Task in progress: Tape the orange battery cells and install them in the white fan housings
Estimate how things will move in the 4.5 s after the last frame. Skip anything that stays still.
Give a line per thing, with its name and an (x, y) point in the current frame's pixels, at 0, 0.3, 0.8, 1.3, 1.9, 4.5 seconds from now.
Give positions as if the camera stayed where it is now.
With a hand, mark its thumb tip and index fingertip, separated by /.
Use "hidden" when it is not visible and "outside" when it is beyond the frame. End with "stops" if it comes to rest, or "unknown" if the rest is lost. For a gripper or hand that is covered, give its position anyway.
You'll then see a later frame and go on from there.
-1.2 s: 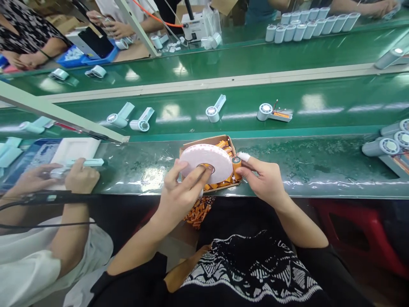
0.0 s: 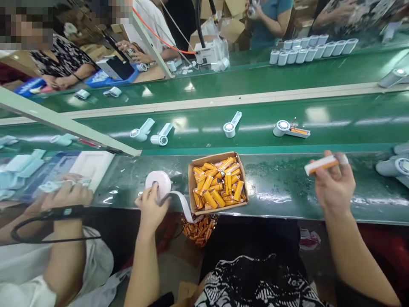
white tape roll: (158, 184) (162, 183) (162, 183) (162, 183) (162, 183) (155, 198)
orange battery cell: (321, 165) (347, 190) (385, 209) hidden hidden (268, 146)
white fan housing: (232, 125) (232, 125) (248, 129) (248, 133) (251, 132) (259, 142)
left hand: (167, 196)/(158, 184) (204, 150)/(205, 143) (249, 135)/(246, 129) (246, 130)/(247, 130) (254, 125)/(254, 126) (173, 209)/(168, 197)
right hand: (320, 166)/(339, 153) (336, 193)/(362, 178) (377, 211)/(394, 196) unknown

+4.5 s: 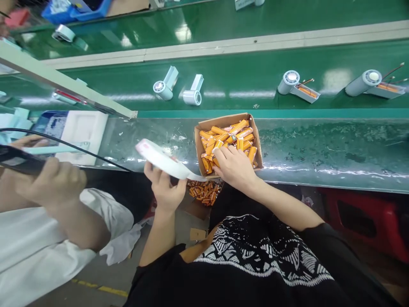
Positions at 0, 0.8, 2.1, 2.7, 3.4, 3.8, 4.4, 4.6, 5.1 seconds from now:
white tape roll: (162, 159) (217, 153) (168, 144) (162, 146) stops
orange battery cell: hidden (252, 148) (383, 127) (366, 164) (249, 81) hidden hidden hidden hidden
white fan housing: (194, 91) (194, 91) (194, 91) (215, 70) (231, 86) (232, 88) (234, 88) (231, 94) (236, 97)
left hand: (183, 171)/(177, 159) (207, 167)/(223, 161) (176, 149)/(172, 140) (216, 102)/(213, 89) (228, 98)/(230, 100) (232, 90)/(233, 93) (237, 90)/(239, 89) (240, 90)/(243, 86) (242, 90)/(247, 87)
right hand: (214, 165)/(215, 157) (247, 149)/(249, 133) (356, 131)/(391, 116) (357, 161)/(381, 160) (247, 83)/(247, 74) (242, 94)/(237, 93) (239, 103)/(243, 97) (240, 105)/(245, 96) (246, 108)/(249, 100)

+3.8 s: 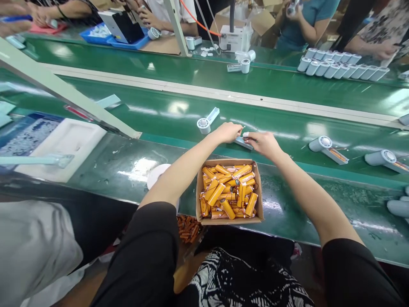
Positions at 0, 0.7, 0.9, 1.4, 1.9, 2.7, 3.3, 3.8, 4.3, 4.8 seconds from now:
white tape roll: (158, 177) (158, 177) (158, 177) (158, 177) (158, 177) (165, 181) (254, 166) (246, 139) (214, 127) (234, 155)
white fan housing: (242, 141) (243, 140) (239, 143) (242, 145) (255, 147) (292, 161) stops
left hand: (237, 134)/(238, 135) (241, 135)/(243, 133) (244, 135)/(246, 132) (246, 136)/(250, 134) (251, 136)/(253, 122) (157, 197)/(161, 187) (233, 180)/(252, 177) (232, 163)/(247, 154) (214, 160)/(221, 134) (218, 173)/(237, 165)
right hand: (246, 141)/(241, 138) (242, 147)/(245, 141) (242, 148)/(248, 140) (247, 151)/(250, 144) (278, 175)/(272, 166) (305, 198)/(298, 193) (278, 213)/(271, 189) (241, 241)/(234, 217) (235, 227)/(237, 221) (288, 187)/(294, 168)

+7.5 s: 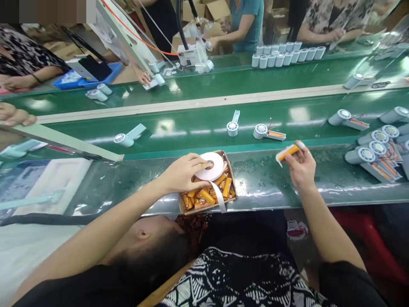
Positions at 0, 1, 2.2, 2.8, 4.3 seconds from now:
white tape roll: (209, 166) (206, 162) (206, 162) (212, 166) (179, 147)
orange battery cell: (289, 152) (256, 123) hidden (294, 127) (294, 127)
white fan housing: (233, 124) (247, 131) (263, 128) (287, 124) (287, 124)
left hand: (206, 177)/(211, 165) (238, 136)/(240, 133) (253, 125)/(252, 121) (203, 186)/(213, 171) (173, 195)/(185, 172)
right hand: (285, 151)/(295, 138) (254, 123)/(254, 113) (249, 129)/(250, 129) (241, 169)/(239, 166) (202, 205)/(207, 198)

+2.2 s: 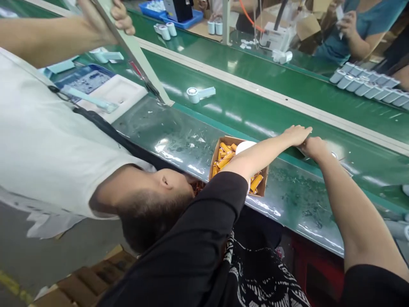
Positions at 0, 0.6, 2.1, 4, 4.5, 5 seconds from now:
white tape roll: (246, 148) (249, 159) (248, 129) (252, 160) (248, 162) (248, 162)
orange battery cell: hidden hidden hidden (337, 203) (319, 178) (306, 158)
white fan housing: (304, 150) (361, 166) stops
white fan housing: (199, 94) (199, 94) (199, 94) (199, 94) (241, 107) (282, 148)
left hand: (307, 144)/(307, 139) (236, 172)/(250, 165) (226, 168)/(253, 155) (252, 167)/(259, 159) (248, 117)/(248, 110) (286, 147)/(285, 145)
right hand: (296, 144)/(295, 145) (282, 178)/(277, 173) (227, 188)/(231, 184) (343, 200)/(370, 201) unknown

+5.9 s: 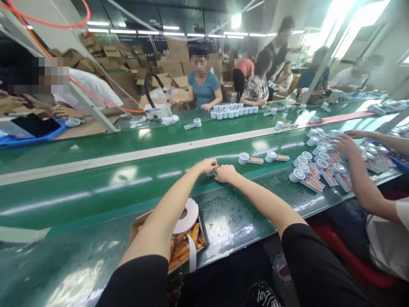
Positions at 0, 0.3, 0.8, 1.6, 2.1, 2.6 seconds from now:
white tape roll: (184, 215) (184, 215) (184, 208) (213, 149) (228, 160) hidden
orange battery cell: (218, 161) (213, 159) (215, 152) stops
orange battery cell: hidden hidden hidden hidden (212, 205) (281, 195)
white fan housing: (213, 171) (211, 160) (212, 154) stops
left hand: (221, 169)/(218, 167) (214, 166)/(211, 161) (174, 233)/(179, 218) (186, 177)/(198, 170) (202, 192)/(212, 180) unknown
right hand: (216, 172)/(218, 166) (225, 180)/(223, 178) (230, 216)/(229, 215) (162, 250)/(156, 245) (209, 207)/(208, 200) (285, 199)/(279, 191)

